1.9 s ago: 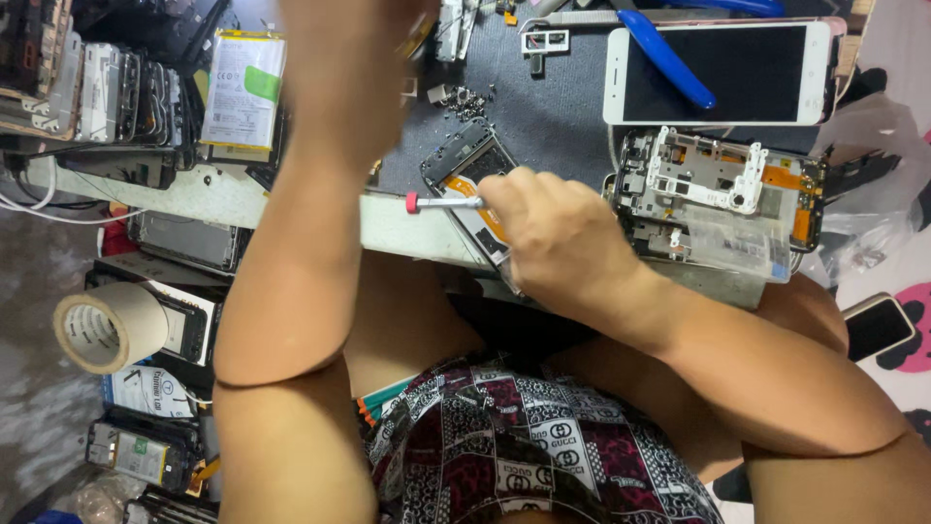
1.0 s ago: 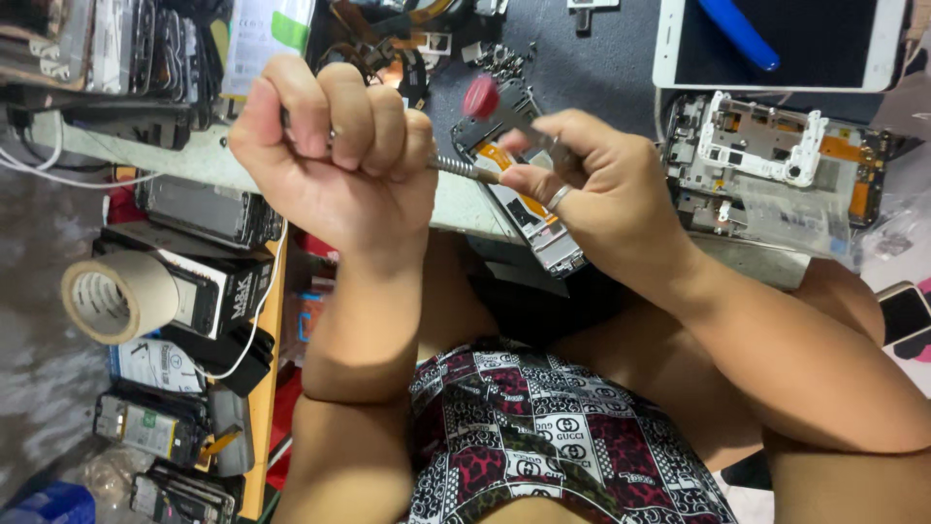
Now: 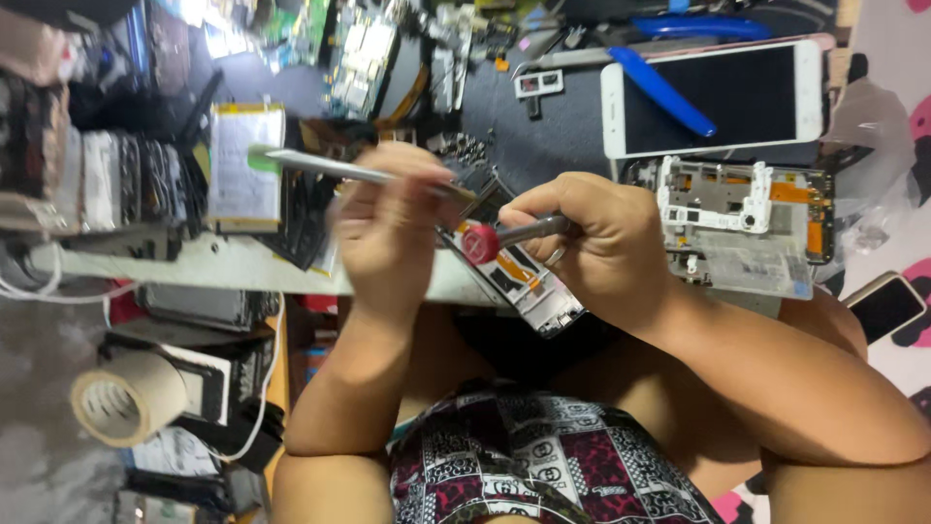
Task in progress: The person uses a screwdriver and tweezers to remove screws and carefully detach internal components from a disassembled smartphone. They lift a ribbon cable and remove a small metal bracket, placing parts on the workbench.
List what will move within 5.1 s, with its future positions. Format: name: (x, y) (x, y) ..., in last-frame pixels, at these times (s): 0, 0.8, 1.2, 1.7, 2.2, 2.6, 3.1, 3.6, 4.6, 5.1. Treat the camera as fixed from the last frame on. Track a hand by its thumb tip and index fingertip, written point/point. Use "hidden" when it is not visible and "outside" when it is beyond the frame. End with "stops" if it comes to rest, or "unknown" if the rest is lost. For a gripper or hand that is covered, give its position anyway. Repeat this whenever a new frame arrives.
red-capped screwdriver: (535, 229) (524, 145) (535, 143) (532, 151) (530, 154) (530, 151) (503, 160) stops
metal craft knife with ribbed handle: (364, 175) (383, 290) (349, 271) (403, 310) (435, 337) (436, 340) (441, 348) (444, 349) (448, 349) (442, 344)
left hand: (399, 170)/(428, 177) (423, 242)/(404, 236) (396, 239)/(385, 236) (435, 260)/(420, 258) (451, 269)/(441, 260) (449, 269)/(442, 263) (454, 263)/(446, 275) (454, 264)/(446, 276) (454, 262)/(448, 273) (449, 258)/(445, 265)
right hand: (511, 226)/(520, 217) (502, 153)/(487, 190) (525, 175)/(509, 207) (521, 175)/(505, 204) (512, 169)/(496, 195) (523, 181)/(508, 201) (481, 168)/(480, 198) (490, 178)/(492, 203) (482, 179)/(487, 203) (492, 181)/(496, 206)

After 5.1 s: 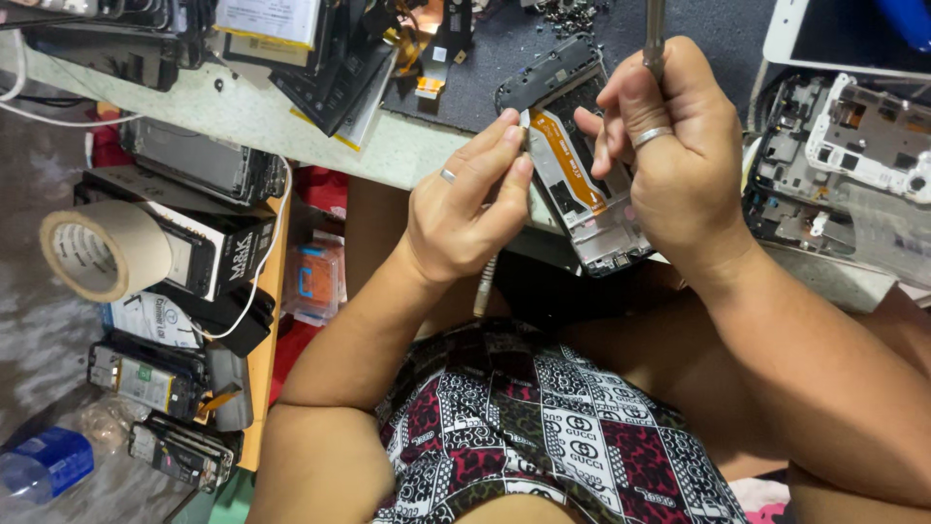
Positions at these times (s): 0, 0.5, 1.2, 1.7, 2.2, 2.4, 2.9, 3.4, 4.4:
red-capped screwdriver: (655, 38) (737, 22) (613, 61) (611, 61) (605, 60) (604, 59) (597, 62) (605, 55) (594, 54)
metal craft knife with ribbed handle: (490, 266) (496, 262) hidden hidden hidden hidden (467, 272) (469, 257) (472, 226)
left hand: (525, 161)/(519, 170) (518, 182)/(522, 160) (515, 184)/(520, 155) (517, 190)/(522, 160) (515, 196)/(515, 169) (510, 191)/(514, 167) (505, 183)/(511, 157) (509, 192)/(508, 172) (509, 171)/(508, 161)
right hand: (629, 65)/(613, 105) (687, 49)/(649, 83) (599, 79)/(598, 90) (590, 65)/(589, 74) (589, 65)/(589, 81) (592, 75)/(589, 74) (590, 78)/(583, 65) (591, 69)/(593, 76) (591, 71)/(590, 81)

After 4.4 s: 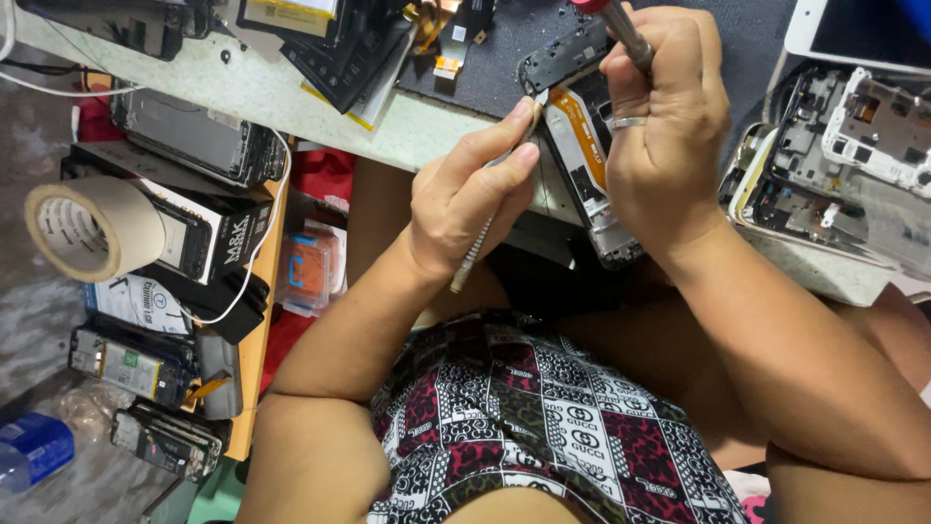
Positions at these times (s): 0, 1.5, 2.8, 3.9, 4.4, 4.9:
red-capped screwdriver: (630, 38) (623, 46) (665, 24) outside (602, 19) outside
metal craft knife with ribbed handle: (492, 211) (503, 267) (511, 241) (515, 233) (527, 218) (533, 210)
opened phone frame with orange ribbon cable: (591, 147) (584, 145) (591, 141) (622, 141) stops
left hand: (530, 157)/(534, 144) (533, 163)/(539, 148) (544, 163)/(551, 140) (548, 147)/(556, 124) (559, 147)/(568, 125) (555, 153)/(569, 124)
right hand: (627, 55)/(622, 66) (615, 53)/(613, 62) (643, 41)/(630, 66) (779, 3)/(722, 23) (599, 63)/(627, 28) (745, 36)/outside

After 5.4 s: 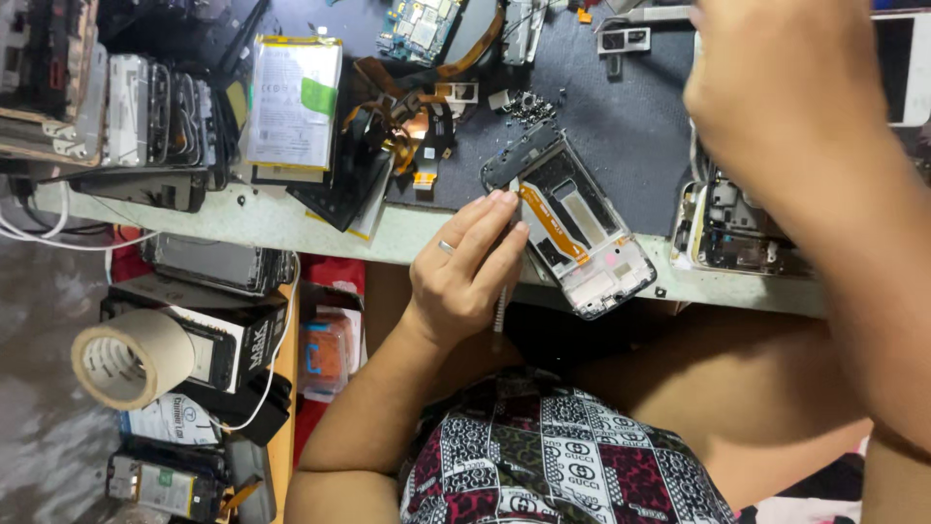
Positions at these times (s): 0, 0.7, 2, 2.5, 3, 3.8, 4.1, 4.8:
metal craft knife with ribbed handle: (505, 291) (497, 278) (530, 275) (525, 269) (514, 251) (521, 255) stops
thin flat metal pry tool: hidden hidden hidden hidden hidden (453, 270) (459, 271) (490, 273)
opened phone frame with orange ribbon cable: (569, 223) (550, 214) (585, 179) (583, 179) (559, 191) (549, 193) stops
left hand: (514, 239)/(519, 218) (528, 237)/(500, 236) unknown
right hand: (750, 57)/(733, 45) (523, 226)/(495, 191) (543, 232)/(528, 200) (538, 227)/(515, 192) (518, 224)/(511, 197) (518, 220)/(503, 197) (520, 222)/(507, 197) (514, 212)/(506, 192)

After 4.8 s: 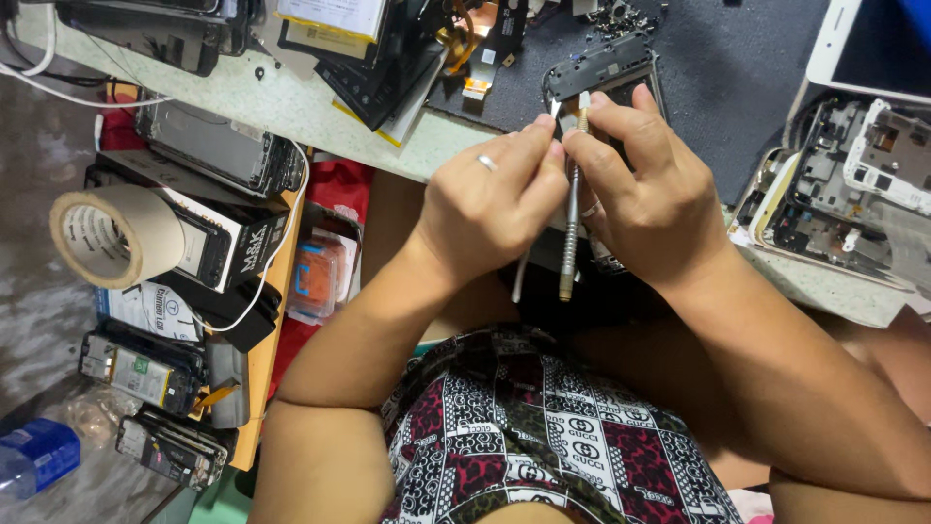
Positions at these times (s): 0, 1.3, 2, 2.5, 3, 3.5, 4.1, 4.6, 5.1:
metal craft knife with ribbed handle: (573, 204) (607, 231) (609, 234) (600, 238) (599, 249) (588, 242) (611, 234) stops
thin flat metal pry tool: (532, 221) (490, 232) (491, 229) (487, 228) (494, 225) stops
left hand: (552, 158)/(550, 148) (522, 179)/(510, 185) (525, 178)/(513, 184) (522, 174)/(517, 176) (529, 172)/(527, 167) (525, 162)/(522, 163) (529, 165)/(526, 165) (529, 167)/(526, 166) (528, 172)/(523, 172)
right hand: (570, 156)/(571, 130) (571, 198)/(579, 171) (575, 196)/(580, 171) (576, 198)/(573, 179) (586, 201)/(568, 176) (579, 192)/(570, 171) (601, 186)/(595, 177) stops

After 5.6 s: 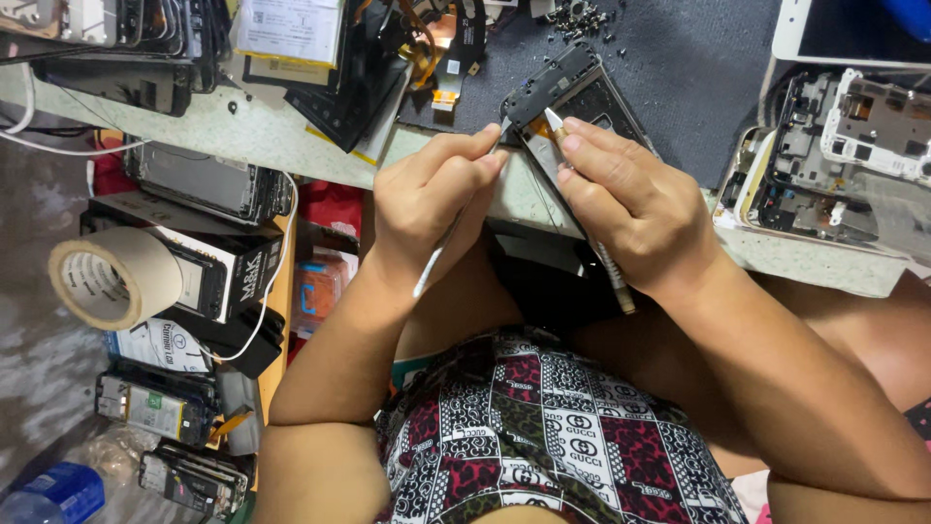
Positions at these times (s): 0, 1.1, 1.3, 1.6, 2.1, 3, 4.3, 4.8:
metal craft knife with ribbed handle: (589, 226) (588, 222) (588, 220) (586, 224) (577, 222) (579, 218) (655, 165) (629, 152)
thin flat metal pry tool: (454, 221) (460, 217) (458, 220) (455, 238) (499, 221) (506, 230) (521, 213) (511, 218)
opened phone frame with orange ribbon cable: (585, 140) (589, 130) (587, 130) (582, 136) (585, 133) (580, 142) (582, 161) (575, 154)
left hand: (500, 162)/(486, 168) (502, 158)/(488, 166) (499, 158)/(488, 167) (497, 184)/(487, 185) (525, 164)/(530, 149) (527, 174)/(514, 185) (541, 163)/(526, 171) (529, 175)/(508, 170)
right hand: (573, 183)/(565, 174) (573, 178)/(567, 169) (571, 175)/(565, 168) (568, 176)/(565, 170) (561, 178)/(555, 166) (553, 177)/(562, 164) (594, 144)/(622, 100) (580, 124)/(601, 113)

